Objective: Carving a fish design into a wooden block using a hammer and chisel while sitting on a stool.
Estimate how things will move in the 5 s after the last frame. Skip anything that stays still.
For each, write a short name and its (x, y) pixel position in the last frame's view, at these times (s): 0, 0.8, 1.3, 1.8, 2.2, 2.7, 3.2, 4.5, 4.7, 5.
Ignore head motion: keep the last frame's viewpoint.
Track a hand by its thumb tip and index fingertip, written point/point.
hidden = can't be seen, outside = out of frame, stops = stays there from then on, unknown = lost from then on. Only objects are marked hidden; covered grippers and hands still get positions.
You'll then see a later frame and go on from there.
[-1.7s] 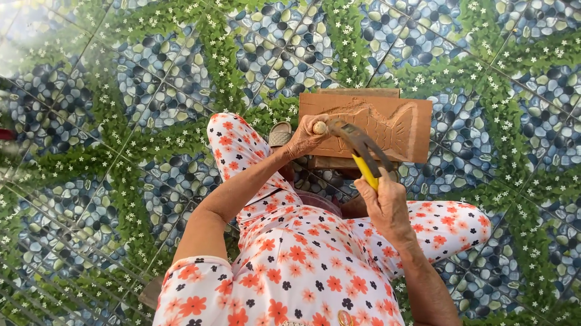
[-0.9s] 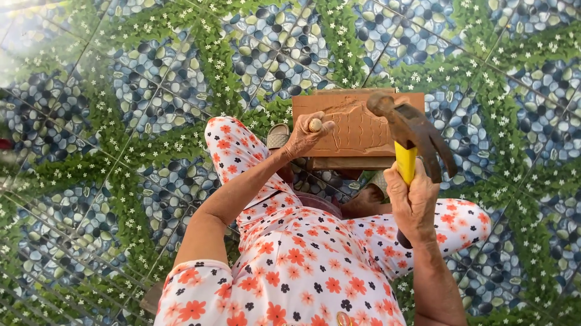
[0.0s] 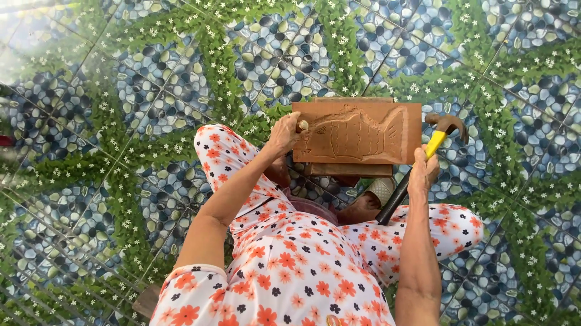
wooden block with carved fish: (357, 132) (369, 145) stops
claw hammer with yellow and black handle: (427, 158) (430, 194) (435, 198) (427, 203) (428, 204) (425, 204) (412, 200) (377, 188) (357, 163) (373, 164)
chisel with wooden handle: (301, 126) (323, 117) (307, 83) (326, 119) (327, 123) (328, 125) (330, 135) (328, 125) stops
left hand: (307, 132)/(300, 117) (325, 124)/(325, 110) (329, 83)/(322, 89) (347, 121)/(340, 126) (345, 125)/(337, 131) (349, 128)/(336, 132) (348, 135)/(334, 138) (340, 128)/(334, 126) (339, 130)/(334, 127) (345, 129)/(337, 131)
right hand: (419, 149)/(422, 146) (423, 187)/(423, 190) (430, 191)/(427, 186) (414, 195)/(408, 198) (414, 197)/(409, 200) (412, 197)/(406, 201) (401, 197)/(393, 202) (360, 189)/(361, 189) (350, 167)/(354, 169) (362, 168)/(369, 174)

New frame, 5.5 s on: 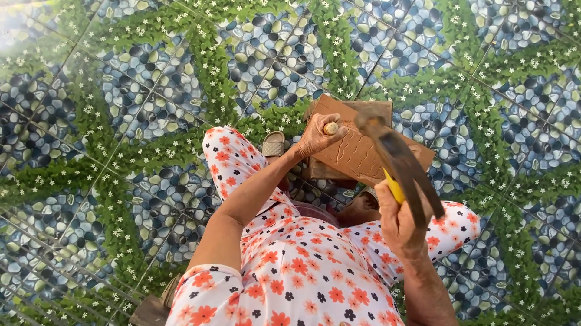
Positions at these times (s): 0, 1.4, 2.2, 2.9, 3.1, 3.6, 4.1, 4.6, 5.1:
wooden block with carved fish: (367, 147) (367, 147) (363, 145) (357, 138) (351, 138) (349, 139) (351, 139) (348, 141) (346, 138)
claw hammer with yellow and black handle: (395, 186) (383, 166) (429, 201) (408, 176) (408, 169) (403, 189) (376, 197) (370, 196) (367, 195)
chisel with wooden handle: (330, 129) (332, 127) (303, 109) (295, 118) (289, 127) (285, 125) (288, 115) (292, 116) (293, 113)
left hand: (343, 130)/(334, 133) (347, 128)/(333, 130) (300, 114)/(303, 96) (297, 129)/(294, 122) (295, 138)/(289, 131) (287, 131)/(283, 123) (291, 125)/(287, 109) (296, 126)/(292, 113) (295, 123)/(292, 113)
right hand: (381, 188)/(380, 187) (370, 174)/(370, 181) (416, 192)/(415, 199) (412, 163)/(407, 167) (411, 156)/(407, 159) (393, 176)/(392, 182) (386, 177)/(369, 186) (402, 170)/(389, 169) (389, 161)/(381, 163)

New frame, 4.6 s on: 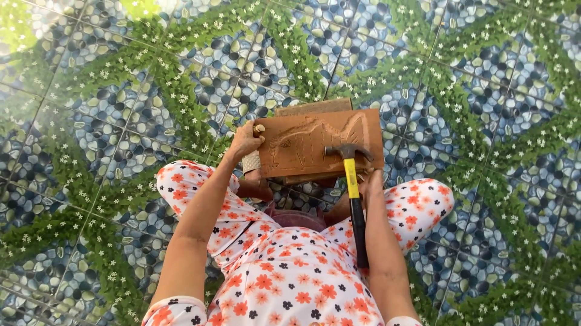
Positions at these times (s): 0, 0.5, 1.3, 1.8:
wooden block with carved fish: (320, 143) (317, 140) (338, 144) (341, 146)
claw hammer with yellow and black handle: (353, 192) (351, 191) (364, 196) (366, 198)
chisel with wooden handle: (259, 129) (259, 126) (283, 125) (262, 106)
left hand: (264, 138)/(258, 127) (262, 135)/(258, 126) (285, 133)/(277, 128) (266, 105)/(263, 99)
right hand: (378, 160)/(366, 162) (365, 154)/(358, 157) (383, 180)/(377, 180) (379, 183)/(353, 193)

